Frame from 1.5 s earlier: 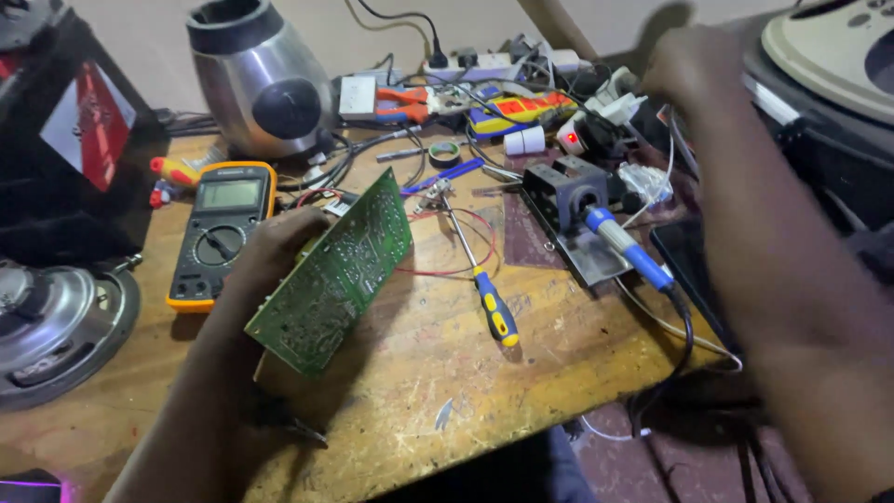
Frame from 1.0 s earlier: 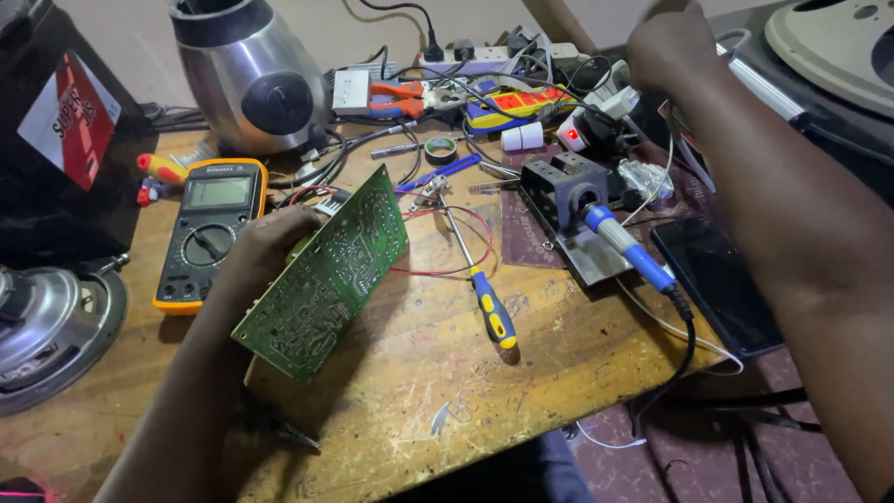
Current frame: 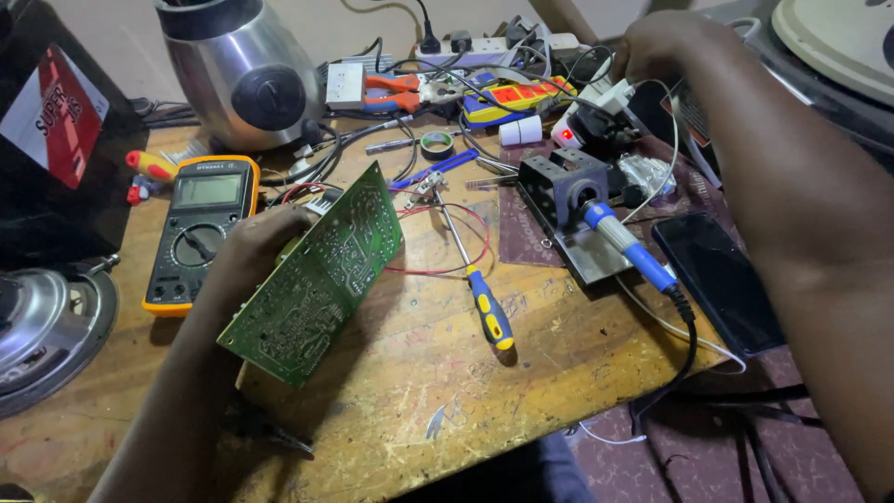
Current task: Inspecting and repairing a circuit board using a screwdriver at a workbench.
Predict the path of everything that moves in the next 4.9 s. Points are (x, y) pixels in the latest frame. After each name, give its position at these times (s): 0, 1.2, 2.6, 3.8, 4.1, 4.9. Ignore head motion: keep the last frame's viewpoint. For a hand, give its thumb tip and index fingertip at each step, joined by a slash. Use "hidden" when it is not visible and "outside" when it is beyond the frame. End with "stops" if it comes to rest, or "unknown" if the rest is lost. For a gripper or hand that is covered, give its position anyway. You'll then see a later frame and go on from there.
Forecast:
green and yellow circuit board: (314, 275) (317, 273) (318, 271) (384, 293) (380, 301) (378, 301)
blue and yellow screwdriver: (472, 271) (472, 271) (472, 271) (467, 236) (472, 257) (492, 250)
left hand: (312, 240)/(313, 234) (320, 244)/(318, 236) (313, 241)/(317, 226) (357, 252)/(356, 223) (353, 255)/(348, 227) (359, 257)/(361, 252)
right hand: (640, 83)/(612, 83) (638, 75)/(603, 83) (477, 198)/(448, 190) (455, 282)/(445, 259) (469, 290)/(455, 261) (499, 274)/(501, 239)

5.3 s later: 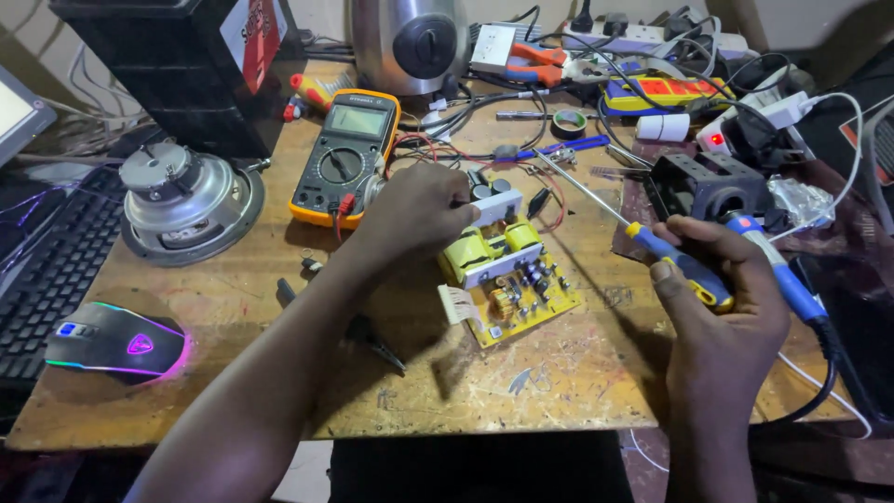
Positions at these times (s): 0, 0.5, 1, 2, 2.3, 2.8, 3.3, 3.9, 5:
blue and yellow screwdriver: (634, 231) (648, 243) (654, 243) (670, 252) (647, 249) (634, 244) (642, 243) (644, 248) (643, 251)
left hand: (475, 212)/(456, 214) (482, 215)/(469, 210) (482, 211)/(469, 207) (476, 191)/(466, 191) (494, 197)/(506, 162) (494, 200)/(496, 185) (482, 192)/(490, 181) (481, 208)/(493, 192) (486, 212)/(493, 190)
right hand: (657, 264)/(682, 229) (692, 257)/(735, 233) (695, 256)/(729, 245) (751, 266)/(779, 266) (748, 270)/(771, 253) (734, 264)/(740, 246) (741, 261)/(744, 243) (741, 256)/(746, 247) (737, 248)/(732, 256)

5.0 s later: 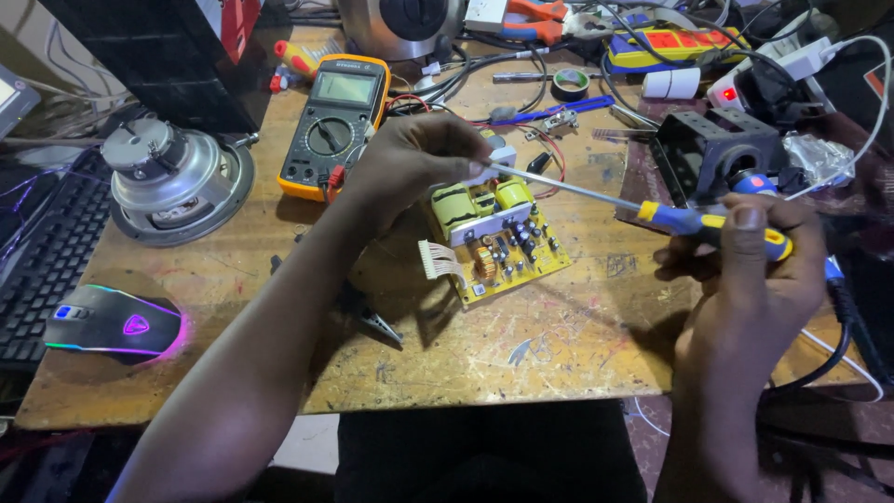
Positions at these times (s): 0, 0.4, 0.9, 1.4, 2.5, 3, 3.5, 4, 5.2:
green and yellow circuit board: (492, 222) (494, 222) (493, 222) (492, 221) (499, 213) stops
blue and yellow screwdriver: (647, 211) (670, 216) (648, 223) (641, 219) (611, 224) (608, 228) (614, 238) (612, 239) (596, 248)
left hand: (481, 177)/(488, 153) (480, 167)/(489, 145) (470, 167)/(484, 156) (472, 164)/(485, 152) (473, 164)/(482, 149) (474, 163)/(479, 150) (486, 139)/(509, 124) (492, 142)/(512, 128) (480, 144)/(510, 129)
right hand: (749, 203)/(743, 213) (771, 225)/(769, 231) (748, 228)/(748, 238) (735, 221)/(748, 232) (660, 251)/(712, 210) (675, 229)/(673, 244) (629, 268)/(625, 226) (614, 263)/(610, 234) (596, 255)/(578, 252)

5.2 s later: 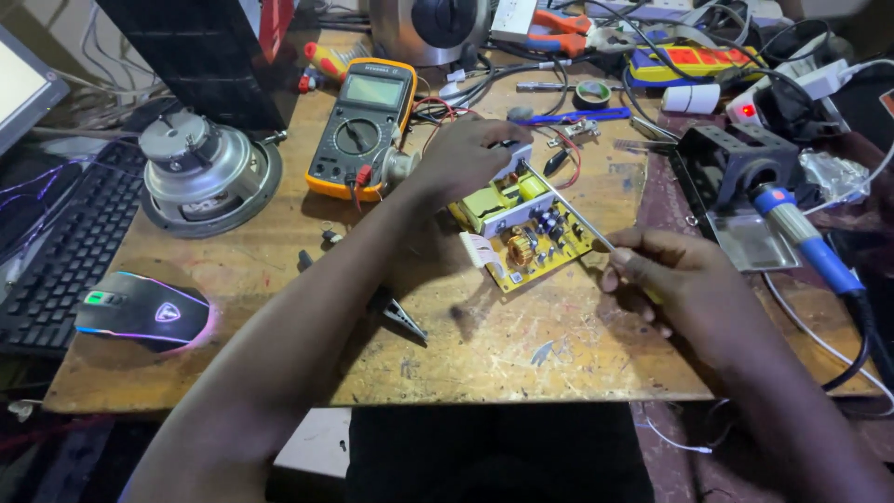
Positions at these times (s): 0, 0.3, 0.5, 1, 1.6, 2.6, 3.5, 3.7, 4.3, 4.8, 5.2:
blue and yellow screwdriver: (613, 251) (613, 253) (606, 248) (607, 252) (621, 230) (624, 213) (626, 211) (626, 210) (624, 210) (627, 210) (618, 214)
left hand: (502, 147)/(531, 134) (501, 146)/(529, 133) (500, 150)/(530, 133) (496, 153)/(523, 131) (488, 145)/(509, 132) (462, 191)/(509, 146) stops
right hand: (613, 258)/(595, 254) (616, 254)/(592, 249) (605, 262)/(602, 236) (610, 260)/(601, 236) (652, 270)/(662, 232) (675, 224)/(709, 186) (679, 217)/(711, 184) (680, 215)/(713, 183) (681, 216)/(711, 181) (686, 217)/(712, 183) (675, 219)/(718, 187)

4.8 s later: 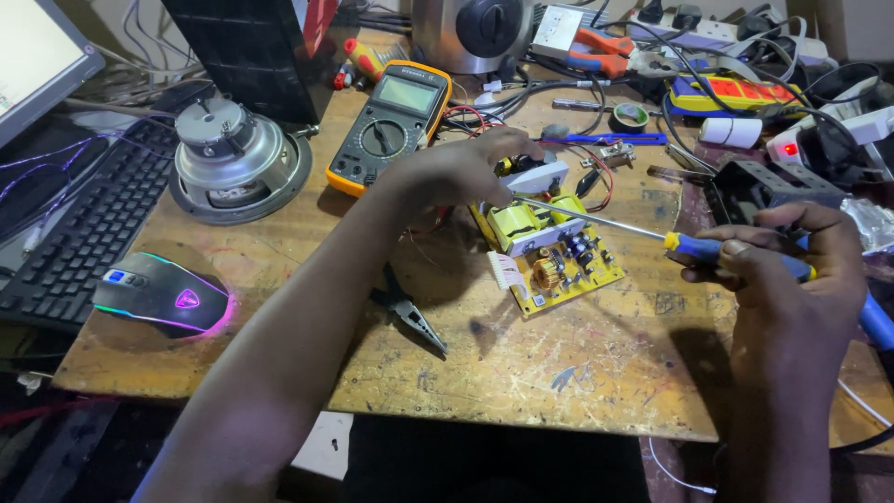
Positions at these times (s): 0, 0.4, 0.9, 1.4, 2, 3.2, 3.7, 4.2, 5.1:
blue and yellow screwdriver: (672, 242) (663, 245) (631, 267) (609, 285) (619, 282) (586, 264) (617, 284) (588, 259) (604, 264)
left hand: (496, 200)/(543, 161) (498, 201)/(545, 163) (500, 199)/(544, 164) (513, 167)/(547, 158) (512, 169)/(548, 158) (511, 170)/(542, 153) (506, 140)/(533, 140) stops
right hand: (736, 255)/(767, 222) (725, 256)/(776, 228) (665, 289)/(697, 268) (635, 338)/(611, 296) (629, 321)/(619, 264) (624, 330)/(593, 263) (622, 316)/(600, 258) (647, 337)/(589, 250) (642, 311)/(595, 242)

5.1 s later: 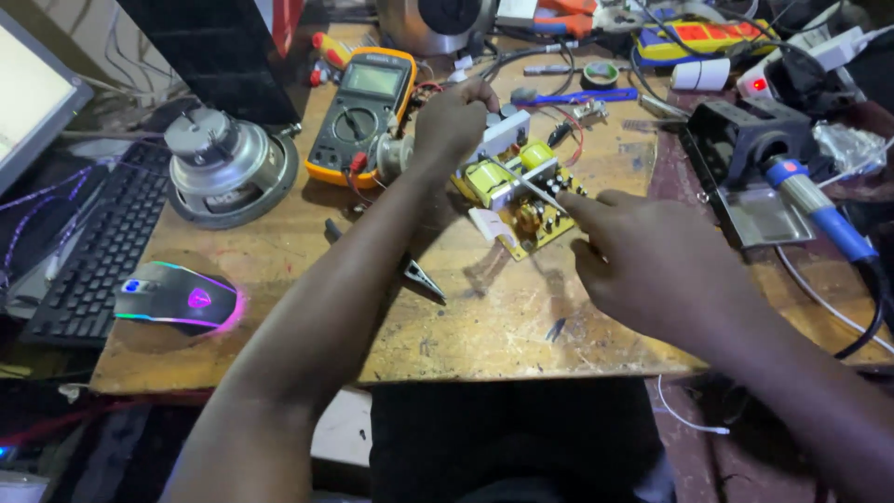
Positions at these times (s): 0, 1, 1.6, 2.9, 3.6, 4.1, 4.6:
blue and yellow screwdriver: (570, 214) (570, 219) (566, 215) (639, 191) (639, 193) (635, 192) (625, 197)
left hand: (473, 119)/(497, 116) (470, 121)/(497, 119) (473, 117)/(498, 115) (513, 119)/(535, 108) (503, 136)/(533, 133) (512, 142)/(533, 129) (511, 142)/(528, 121)
right hand: (608, 252)/(561, 195) (591, 253)/(566, 208) (609, 263)/(561, 190) (666, 215)/(668, 196) (667, 217)/(668, 197) (662, 219)/(679, 189) (666, 199)/(661, 196)

